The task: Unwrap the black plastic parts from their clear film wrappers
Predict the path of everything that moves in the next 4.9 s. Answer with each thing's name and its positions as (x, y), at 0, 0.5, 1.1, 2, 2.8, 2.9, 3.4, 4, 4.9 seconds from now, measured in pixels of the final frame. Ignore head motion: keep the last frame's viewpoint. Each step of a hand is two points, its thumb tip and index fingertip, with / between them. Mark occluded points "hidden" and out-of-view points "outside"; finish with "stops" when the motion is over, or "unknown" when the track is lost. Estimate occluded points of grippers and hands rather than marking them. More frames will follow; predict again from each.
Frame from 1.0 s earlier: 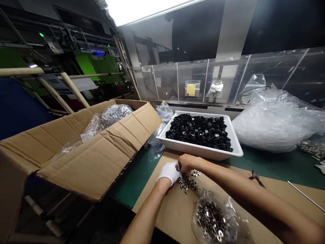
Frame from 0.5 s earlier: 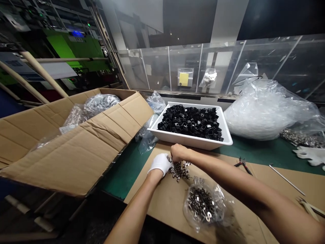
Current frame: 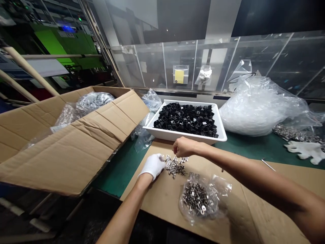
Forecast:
left hand: (164, 165)/(165, 164) (197, 197)/(199, 187) (172, 174)/(170, 161) (164, 168)/(164, 167) (162, 170)/(163, 170) (162, 170)/(164, 169) (164, 173)/(166, 172) (203, 195)/(208, 197) (161, 164)/(158, 167)
right hand: (180, 157)/(176, 157) (206, 192)/(201, 193) (177, 166)/(164, 159) (169, 166)/(166, 163) (172, 164)/(168, 160) (176, 168)/(171, 164) (205, 191)/(198, 185) (216, 194)/(207, 184) (188, 164)/(182, 154)

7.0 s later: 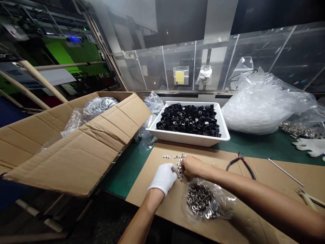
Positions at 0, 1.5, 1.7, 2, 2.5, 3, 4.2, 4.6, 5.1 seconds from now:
bunch of small silver metal parts: (180, 167) (179, 163) (180, 163) (179, 165) (180, 164) (181, 163) (184, 167) (185, 165) (186, 169)
left hand: (173, 174)/(177, 174) (177, 185)/(179, 187) (178, 191)/(181, 192) (204, 203)/(207, 200) (181, 171)/(177, 166) (176, 170)/(179, 172) (182, 166)/(184, 163) (183, 166)/(184, 165) (183, 168)/(185, 167)
right hand: (190, 176)/(185, 173) (188, 162)/(183, 158) (189, 160)/(185, 159) (186, 163)/(183, 159) (192, 173)/(186, 174) (195, 157)/(189, 152) (189, 169)/(186, 164) (192, 167)/(190, 167) (200, 177)/(196, 172)

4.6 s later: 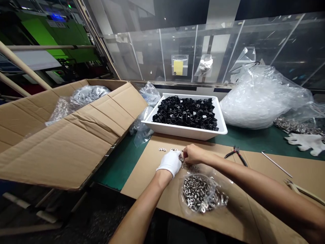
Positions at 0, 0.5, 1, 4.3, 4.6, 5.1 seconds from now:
clear zip bag of metal parts: (199, 192) (199, 192) (199, 192) (199, 192) (196, 197) (199, 192)
left hand: (179, 159)/(181, 159) (180, 161)/(181, 160) (175, 163)/(177, 162) (166, 154)/(165, 154) (167, 164)/(169, 164) (196, 179)/(194, 172)
right hand: (188, 160)/(187, 160) (197, 170)/(193, 165) (186, 150)/(183, 150) (185, 177)/(181, 180) (207, 192)/(206, 200) (211, 190)/(208, 174)

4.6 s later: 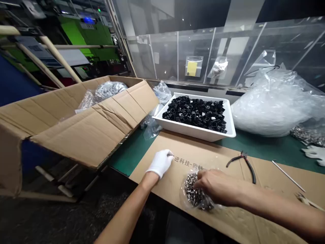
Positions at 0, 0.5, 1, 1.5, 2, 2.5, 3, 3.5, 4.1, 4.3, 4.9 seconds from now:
clear zip bag of metal parts: (196, 192) (199, 188) (200, 184) (226, 156) (216, 167) (216, 165) (230, 165) (226, 169) (229, 167) (229, 167) (242, 167)
left hand: (172, 158)/(174, 158) (198, 174)/(197, 168) (185, 164)/(186, 166) (203, 131)/(203, 135) (188, 136)/(192, 131) (214, 158)/(210, 145) (217, 139)/(212, 141) (211, 152)/(206, 150) (201, 140)/(200, 144) (202, 140)/(201, 143) unknown
right hand: (207, 187)/(206, 194) (212, 187)/(211, 172) (228, 192)/(217, 173) (261, 143)/(261, 141) (263, 161)/(249, 146) (231, 160)/(226, 154) (261, 150)/(253, 142) (261, 162)/(251, 155) (268, 155)/(257, 156) (267, 152)/(259, 154) (225, 144)/(225, 138)

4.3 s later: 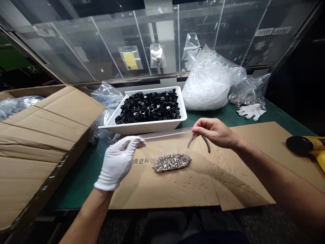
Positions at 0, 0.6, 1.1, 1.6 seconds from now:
clear zip bag of metal parts: (171, 155) (177, 151) (176, 156) (170, 160)
right hand: (193, 130)/(193, 133) (153, 137)/(159, 130) (156, 136)/(156, 135) (157, 141)/(156, 141)

